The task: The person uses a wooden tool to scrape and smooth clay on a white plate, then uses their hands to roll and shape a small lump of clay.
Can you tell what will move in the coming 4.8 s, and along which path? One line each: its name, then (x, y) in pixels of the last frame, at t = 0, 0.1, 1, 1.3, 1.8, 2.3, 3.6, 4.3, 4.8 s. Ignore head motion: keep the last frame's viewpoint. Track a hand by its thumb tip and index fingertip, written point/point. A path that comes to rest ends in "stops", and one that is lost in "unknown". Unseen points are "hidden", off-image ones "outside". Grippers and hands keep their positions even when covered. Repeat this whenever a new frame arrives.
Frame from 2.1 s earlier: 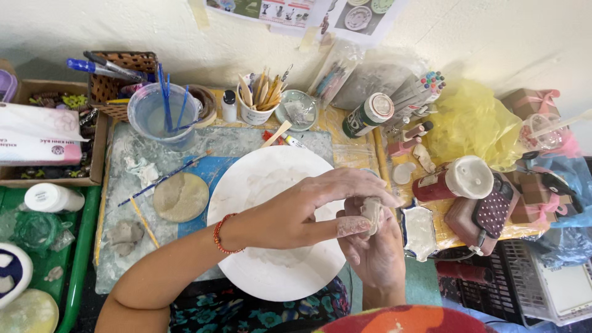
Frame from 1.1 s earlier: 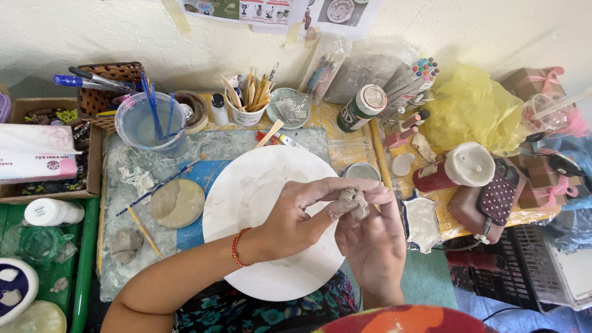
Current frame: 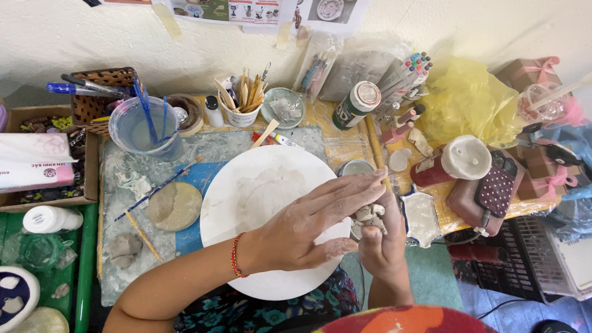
small lump of grey clay: (369, 220) (368, 221) (368, 231) (370, 246) (366, 254) (369, 245) (369, 248) (361, 218) (368, 217)
left hand: (358, 251)/(371, 190) (359, 252)/(371, 194) (359, 247)/(381, 218) (354, 258)/(375, 235) (348, 258)/(370, 240) (337, 242)/(364, 231) (354, 266)/(384, 234) (364, 235)/(380, 195) (360, 227)/(379, 196)
right hand: (374, 229)/(365, 190) (369, 229)/(363, 194) (359, 226)/(367, 208) (356, 249)/(366, 226) (363, 274)/(366, 239) (375, 276)/(366, 225) (384, 239)/(373, 220) (374, 242)/(370, 190) (374, 224)/(360, 201)

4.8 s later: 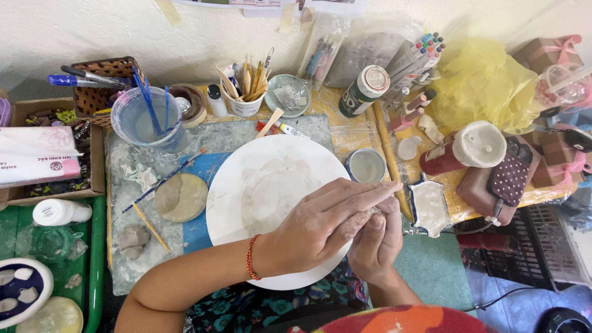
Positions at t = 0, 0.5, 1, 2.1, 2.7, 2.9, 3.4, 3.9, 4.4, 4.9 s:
small lump of grey clay: (373, 211) (375, 200) (363, 203) (361, 215) (360, 224) (364, 221) (372, 210) (351, 196) (319, 187) (285, 174)
left hand: (364, 221)/(384, 189) (363, 216)/(389, 171) (349, 216)/(378, 169) (348, 236)/(368, 198) (347, 231)/(366, 215) (349, 223)/(366, 213) (355, 220)/(366, 197) (310, 170)/(319, 136) (278, 155)/(277, 155) (262, 149)/(261, 145)
right hand: (380, 218)/(365, 194) (385, 204)/(368, 176) (353, 212)/(362, 176) (375, 234)/(350, 192) (361, 232)/(350, 203) (365, 223)/(352, 200) (379, 216)/(349, 190) (351, 201)/(344, 189) (315, 190)/(323, 182) (283, 178)/(289, 172)

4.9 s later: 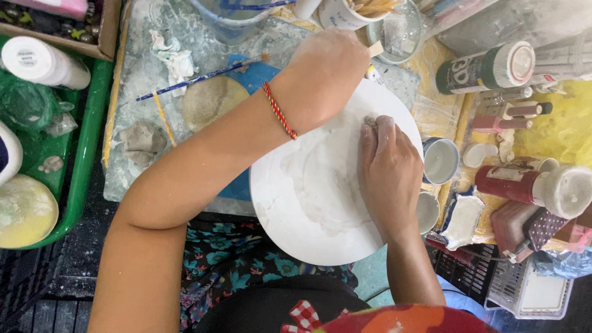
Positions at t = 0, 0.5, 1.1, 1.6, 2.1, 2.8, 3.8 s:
small lump of grey clay: (372, 123) (298, 155) (395, 140) (315, 169) (371, 177) (307, 201) (399, 159)
left hand: (345, 70)/(346, 64) (353, 62)/(352, 57) (339, 64)/(339, 55) (329, 68)/(332, 54) (323, 75)/(328, 58) (321, 85)/(330, 62) (321, 100)/(334, 68)
right hand: (368, 128)/(377, 123) (303, 175)/(297, 158) (391, 143)/(399, 140) (314, 179)/(318, 167) (370, 180)/(376, 167) (307, 212)/(313, 201) (399, 165)/(404, 159)

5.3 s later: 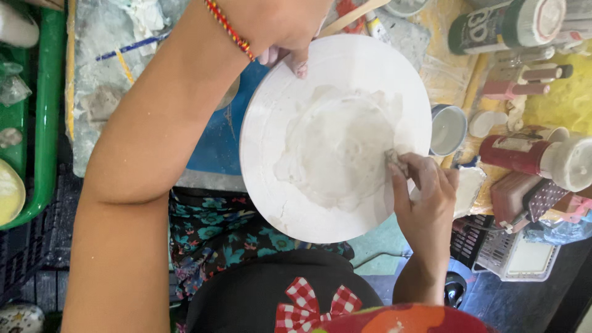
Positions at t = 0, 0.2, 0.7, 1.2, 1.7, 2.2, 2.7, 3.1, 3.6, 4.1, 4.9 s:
small lump of grey clay: (396, 161) (373, 183) (309, 192) (369, 186) (469, 157) (486, 130) (501, 104) (489, 126) (477, 135) hidden hidden
left hand: (308, 66)/(296, 43) (310, 64)/(296, 43) (321, 55)/(303, 40) (368, 34)/(348, 5) (490, 194)/(521, 164) (515, 147)/outside (509, 131)/outside (489, 158)/outside (476, 173)/outside (564, 57)/outside unknown
right hand: (394, 171)/(404, 163) (372, 190)/(382, 186) (300, 193)/(311, 187) (389, 184)/(369, 162) (471, 162)/(452, 149) (483, 127)/(471, 124) (483, 101)/(470, 96) (487, 111)/(471, 59) (479, 123)/(465, 70) (482, 92)/(434, 93) unknown

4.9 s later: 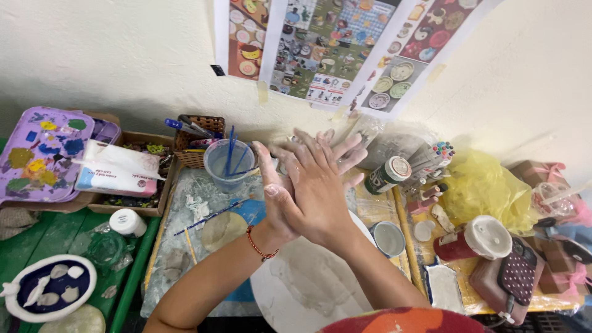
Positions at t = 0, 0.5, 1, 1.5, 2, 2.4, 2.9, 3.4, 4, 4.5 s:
small lump of grey clay: hidden hidden hidden (288, 172) (303, 179) (328, 190) (363, 205) (376, 216) (380, 243) (352, 254)
left hand: (261, 148)/(335, 125) (239, 131)/(315, 115) (265, 125)/(294, 111) (250, 129)/(300, 120) (293, 137)/(331, 142) (294, 150)/(308, 196) (334, 174)/(374, 168) (367, 214)/(370, 220) (377, 259)/(362, 217) (372, 277)/(359, 237)
right hand: (269, 189)/(275, 149) (268, 133)/(274, 163) (249, 109)/(267, 146) (280, 110)/(247, 138) (372, 181)/(361, 171) (346, 213)/(352, 194) (372, 209)/(367, 203) (389, 222)/(386, 212) (391, 247)/(373, 236) (370, 258)/(350, 243)

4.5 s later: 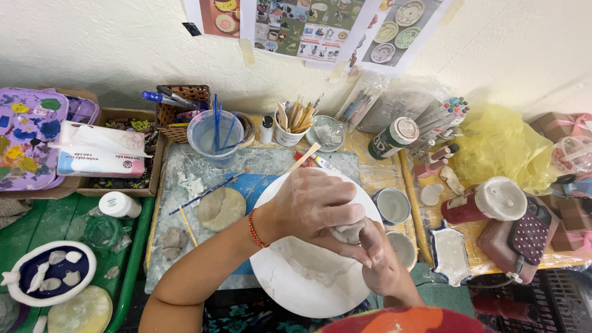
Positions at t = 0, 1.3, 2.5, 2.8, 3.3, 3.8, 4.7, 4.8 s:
small lump of grey clay: (350, 229) (377, 215) (369, 219) (374, 216) (390, 236) (386, 234) stops
left hand: (370, 257)/(354, 215) (368, 218)/(371, 207) (358, 233)/(364, 206) (358, 223)/(366, 208) (378, 247)/(371, 231) (379, 244)/(373, 231) (390, 245)/(374, 227) (389, 241)/(378, 231)
right hand: (370, 231)/(348, 215) (406, 231)/(373, 199) (351, 234)/(368, 201) (366, 228)/(369, 201) (400, 255)/(380, 209) (380, 243)/(386, 212) (408, 232)/(372, 228) (415, 237)/(373, 225)

